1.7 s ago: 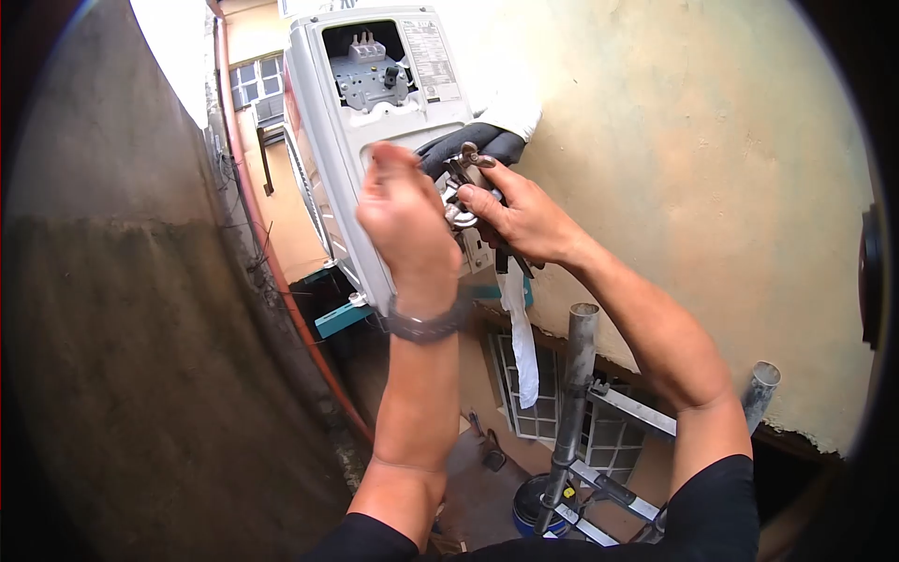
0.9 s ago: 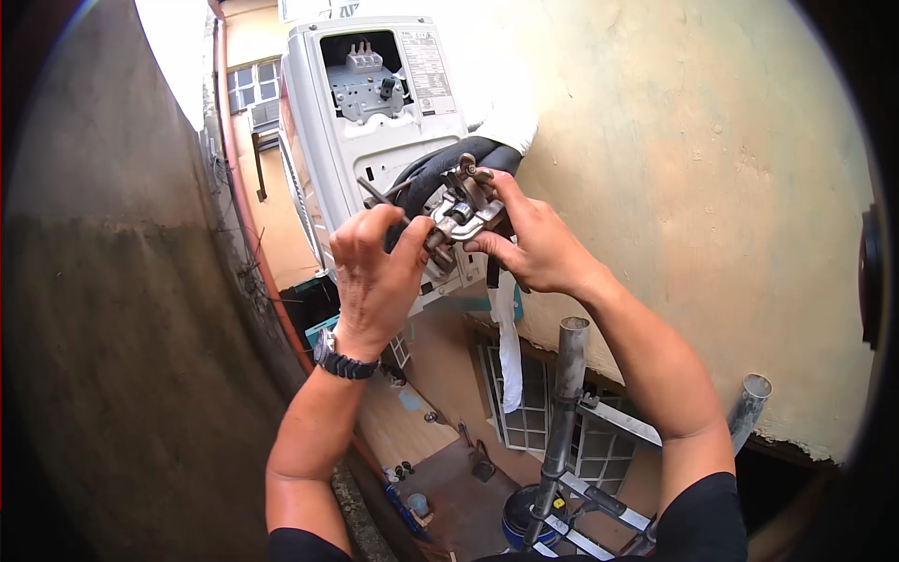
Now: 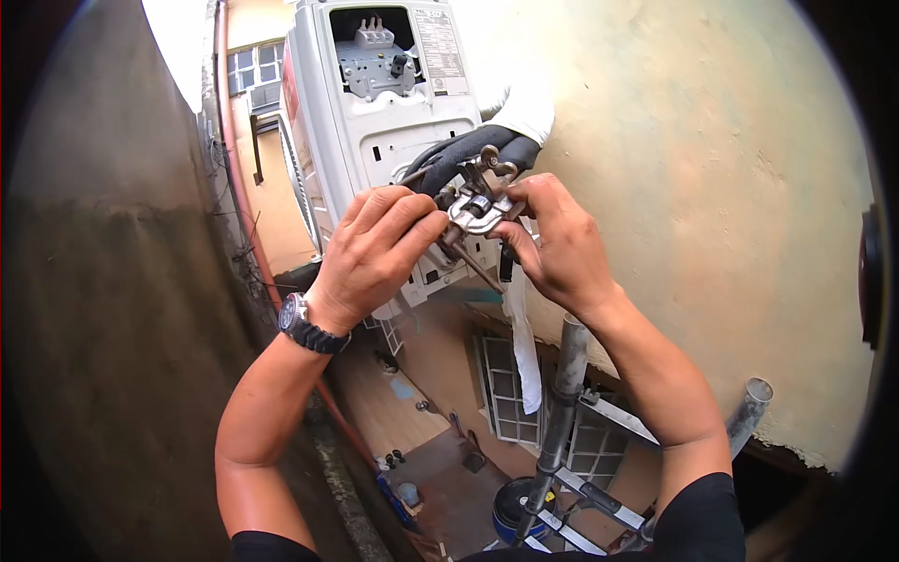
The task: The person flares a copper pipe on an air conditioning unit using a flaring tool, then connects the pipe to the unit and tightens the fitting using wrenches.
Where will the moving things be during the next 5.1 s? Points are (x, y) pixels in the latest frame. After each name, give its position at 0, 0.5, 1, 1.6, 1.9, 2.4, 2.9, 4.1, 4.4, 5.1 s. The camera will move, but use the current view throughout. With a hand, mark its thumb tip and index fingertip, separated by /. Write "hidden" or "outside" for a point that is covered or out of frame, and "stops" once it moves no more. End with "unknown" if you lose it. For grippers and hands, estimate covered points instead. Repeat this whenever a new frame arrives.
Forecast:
flaring yoke with T-handle: (471, 216) (466, 233) (520, 435) (536, 452) (614, 362) outside outside hidden hidden hidden
flaring clamp bar with wing nuts: (486, 185) (486, 185) (486, 185) (486, 185) (486, 185) (486, 185) (486, 185) (486, 185) (494, 204) (491, 201)
left hand: (421, 234)/(443, 217) (456, 258)/(449, 241) (502, 441)/(501, 429) (519, 448)/(520, 439) (521, 418)/(517, 356) (287, 36)/(275, 22) outside (433, 223)/(433, 190) (494, 242)/(522, 232) (499, 216)/(529, 235)
right hand: (503, 223)/(519, 195) (489, 232)/(488, 199) (530, 436)/(540, 420) (535, 466)/(548, 443) (622, 374)/(628, 340) outside outside (551, 129)/(549, 141) (525, 261)/(541, 243) (531, 278)/(576, 261)

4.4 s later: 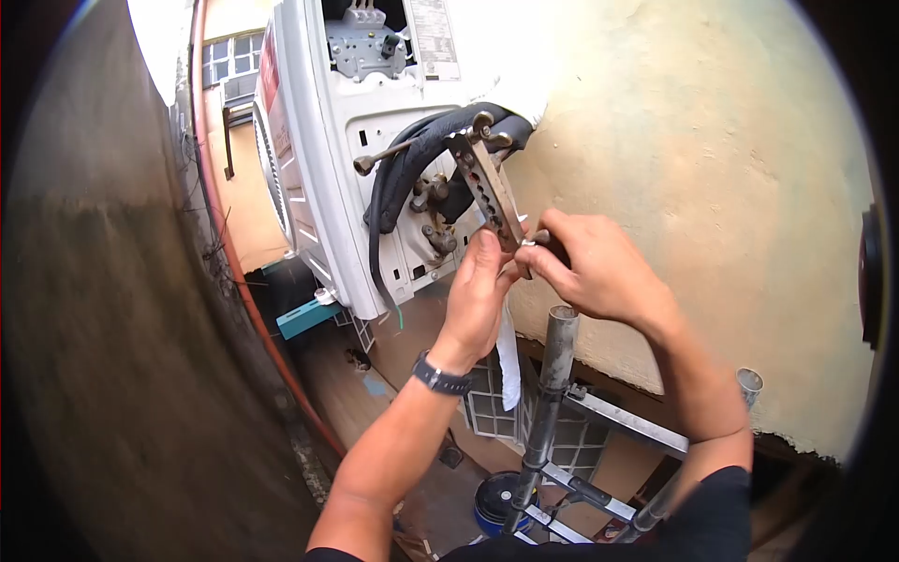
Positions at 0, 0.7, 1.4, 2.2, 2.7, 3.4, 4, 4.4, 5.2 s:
left hand: (490, 234)/(516, 224) (499, 206)/(528, 227) (514, 226)/(537, 231) (491, 211)/(529, 223) (501, 222)/(538, 239) (503, 223)/(512, 214) (498, 224)/(511, 210) (503, 225)/(517, 217) (487, 223)/(508, 218)
right hand: (526, 254)/(540, 236) (530, 272)/(578, 254) (537, 289)/(566, 281) (519, 259)/(571, 238) (524, 262)/(541, 272) (540, 268)/(536, 257) (527, 228)/(549, 211) (531, 199)/(554, 169) (466, 171)/(457, 126)

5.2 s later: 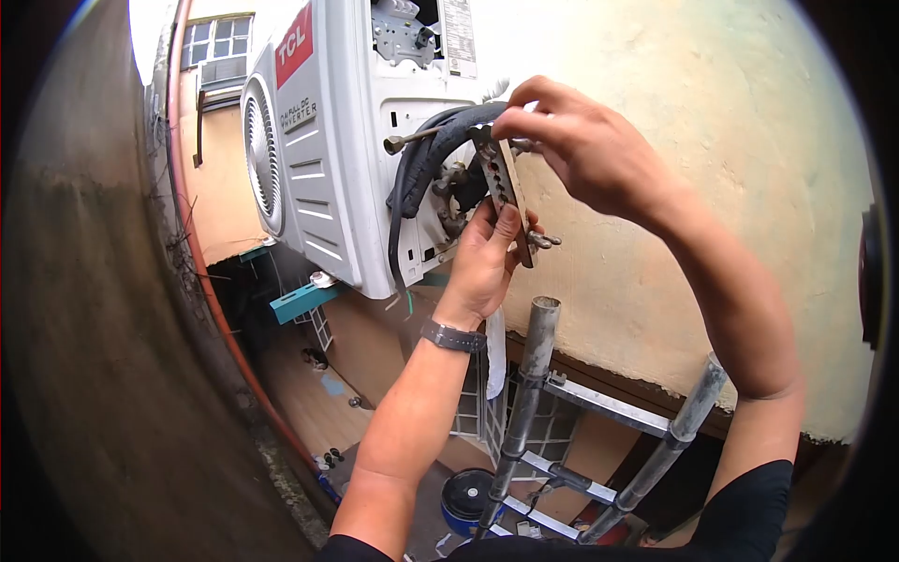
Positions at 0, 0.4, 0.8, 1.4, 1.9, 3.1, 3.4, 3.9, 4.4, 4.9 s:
flaring clamp bar with wing nuts: (506, 190) (506, 177) (503, 173) (479, 178) (464, 256) (428, 380) (439, 388) (487, 398) (488, 391) (527, 352)
left hand: (511, 208)/(523, 206) (511, 208)/(524, 202) (521, 204)/(523, 192) (490, 208)/(493, 201) (471, 291)/(479, 277) (438, 386)/(441, 361) (442, 412)/(441, 399) (487, 417)/(479, 406) (492, 413)/(481, 394) (525, 391)/(499, 330)
right hand: (509, 158)/(508, 118) (515, 82)/(497, 87) (464, 88)/(450, 86) (454, 84)/(429, 69) (445, 176)/(428, 163) (434, 361)/(417, 345) (466, 374)/(454, 359) (519, 373)/(514, 360) (526, 379)/(523, 366) (559, 348)/(548, 310)

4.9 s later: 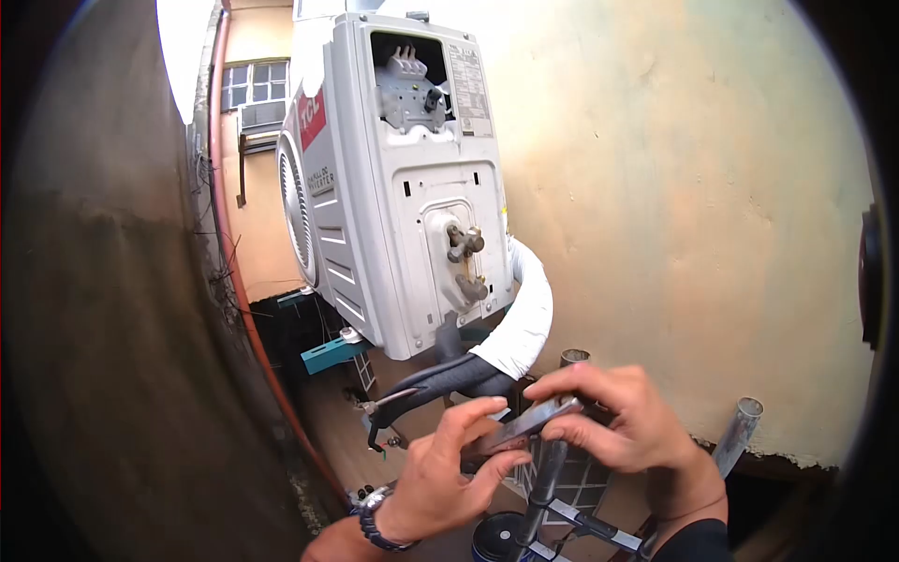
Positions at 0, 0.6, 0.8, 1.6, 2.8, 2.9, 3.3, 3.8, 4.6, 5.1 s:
flaring clamp bar with wing nuts: (523, 426) (384, 37) outside hidden hidden hidden hidden hidden hidden hidden
insulated copper pipe bundle: (475, 374) (475, 374) (475, 374) (473, 374) (511, 225) (508, 232) (517, 230) (543, 225) (503, 164) (515, 176)
black foam insulation piece: (449, 339) (449, 339) (449, 339) (449, 339) (469, 290) (463, 292) (465, 313) (474, 300) (480, 258) (479, 257)
large brass flare nut: (472, 408) (472, 408) (472, 408) (472, 408) (545, 278) (534, 284) (528, 296) (543, 288) (475, 231) (506, 234)
left hand: (523, 458)/(498, 403) outside (328, 106)/(320, 89) (455, 387)/(440, 350) (529, 238)/(528, 208) (528, 237)/(518, 218) (554, 247)/(520, 217) (567, 237)/(538, 235) (554, 160)/(522, 150) (563, 160)/(529, 148)
right hand: (550, 425)/(542, 388) outside outside (444, 53)/(455, 14) (538, 197)/(542, 189) (521, 190)/(527, 181) (540, 211)/(539, 200) (554, 241)/(541, 222) (494, 191)/(509, 188) (522, 192)/(523, 195)

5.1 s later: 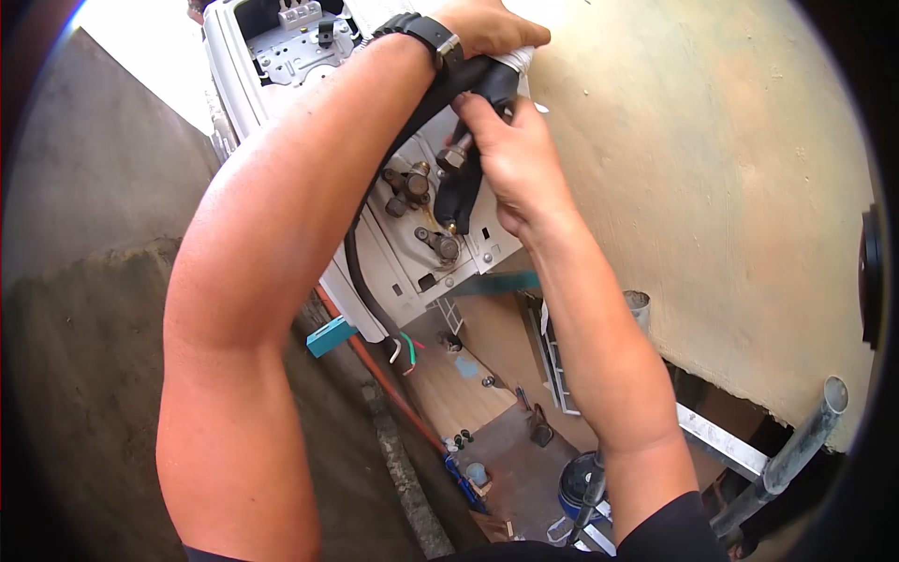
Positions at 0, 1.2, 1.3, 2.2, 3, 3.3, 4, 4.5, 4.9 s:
insulated copper pipe bundle: (487, 77) (491, 68) (495, 68) (492, 78) (505, 96) (490, 124) (467, 83) (480, 74) (479, 70)
black foam insulation piece: (457, 194) (452, 172) (448, 170) (437, 170) (530, 184) (534, 212) (573, 450) hidden hidden
large brass flare nut: (452, 159) (461, 136) (462, 140) (451, 148) (439, 152) (439, 152) (439, 152) (431, 145) (442, 140)
left hand: (538, 37)/(493, 37) (535, 24)/(488, 15) (539, 25)/(493, 18) (545, 38)/(502, 44) (505, 84)/(538, 78) (530, 93)/(541, 94) (494, 39)/(469, 24) (550, 55)/(489, 50) (534, 37)/(486, 33)
right hand: (469, 93)/(485, 97) (459, 112)/(509, 108) (478, 103)/(488, 114) (476, 122)/(478, 115) (537, 139)/(546, 123) (539, 158)/(547, 160) (576, 459)/(583, 446) (448, 82)/(435, 89) (434, 82)/(430, 79)

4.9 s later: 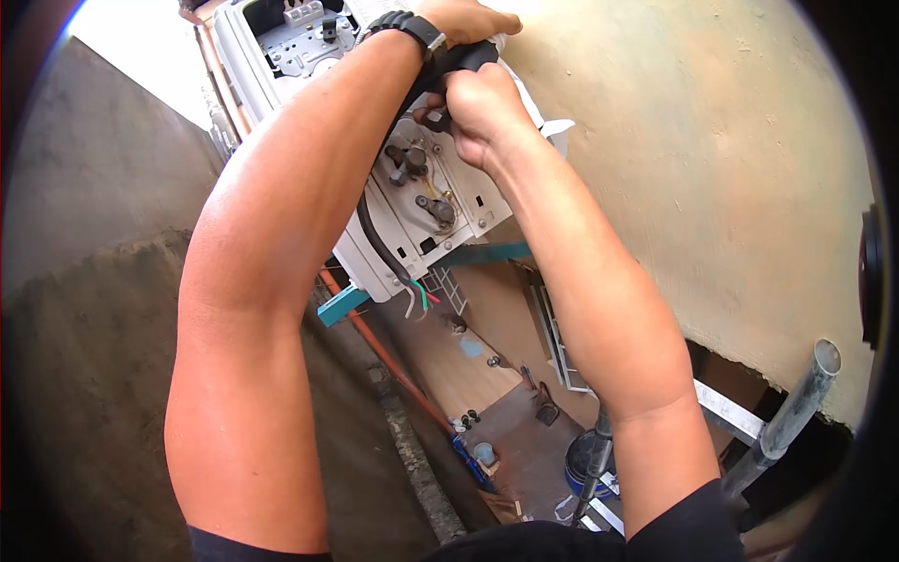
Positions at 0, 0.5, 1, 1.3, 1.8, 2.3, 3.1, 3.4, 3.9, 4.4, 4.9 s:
insulated copper pipe bundle: (468, 58) (493, 69) (496, 69) (496, 74) (487, 66) (484, 72) (455, 60) (462, 65) (465, 76) (459, 81) (458, 82)
large brass flare nut: (437, 119) (478, 147) (477, 149) (474, 149) (467, 149) (461, 148) (415, 130) (424, 134) (436, 115) (435, 121) (424, 141)
left hand: (517, 25)/(474, 23) (543, 33)/(523, 45) (540, 35)/(522, 47) (538, 33)/(523, 45) (531, 37)/(514, 45) (530, 40)/(506, 49) (506, 31)/(467, 20) (505, 32)/(472, 25) (504, 46)/(464, 36) (495, 45)/(494, 18) (494, 43)/(496, 21)
right hand: (428, 70)/(424, 67) (477, 89)/(472, 98) (464, 109)/(466, 110) (452, 124)/(463, 123) (452, 128)/(461, 112) (507, 141)/(508, 123) (418, 108)/(444, 98) (424, 111)/(446, 101) (440, 108)/(445, 102) (437, 112)/(442, 108) (422, 114)/(428, 144)

